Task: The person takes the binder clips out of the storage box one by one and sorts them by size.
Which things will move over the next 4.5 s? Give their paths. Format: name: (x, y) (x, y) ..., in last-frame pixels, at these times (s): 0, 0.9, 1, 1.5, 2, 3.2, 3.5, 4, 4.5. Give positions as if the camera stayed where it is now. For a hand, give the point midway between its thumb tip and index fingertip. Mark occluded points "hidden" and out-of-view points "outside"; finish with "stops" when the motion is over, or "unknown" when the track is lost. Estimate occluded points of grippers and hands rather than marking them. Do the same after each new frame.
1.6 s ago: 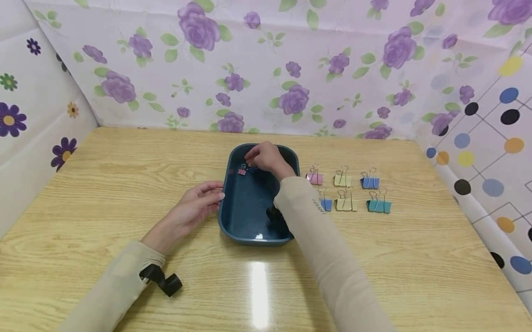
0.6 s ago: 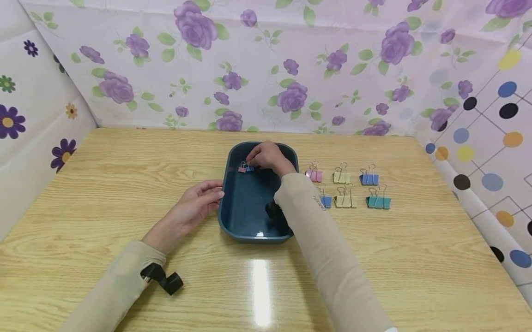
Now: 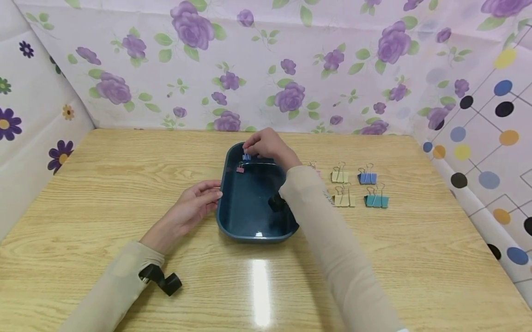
small blue binder clip: (246, 157) (245, 146) (251, 150) (287, 176) (312, 195) (347, 220) stops
right hand: (242, 151) (240, 140) (247, 143) (281, 168) (308, 187) (342, 212) (343, 213) (343, 213) (347, 207)

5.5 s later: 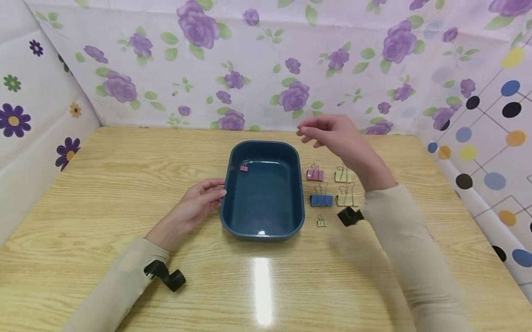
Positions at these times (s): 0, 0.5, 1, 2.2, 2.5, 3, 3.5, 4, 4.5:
small pink binder clip: (244, 168) (244, 168) (244, 168) (244, 168) (244, 167) (245, 167) (243, 154) (258, 142) (278, 155)
right hand: (297, 130) (262, 121) (246, 138) (241, 162) (242, 162) (243, 161) (240, 147) (251, 135) (271, 148)

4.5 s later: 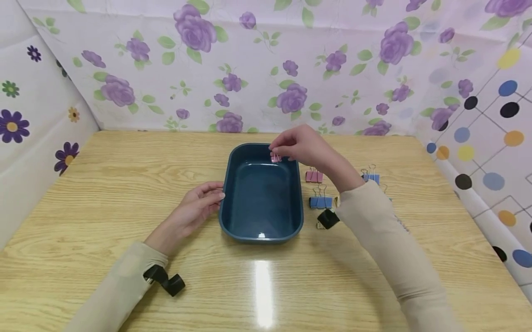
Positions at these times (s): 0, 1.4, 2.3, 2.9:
small pink binder clip: (275, 158) (363, 214) (380, 223) (381, 223)
right hand: (269, 151) (356, 205) (374, 216) (375, 214)

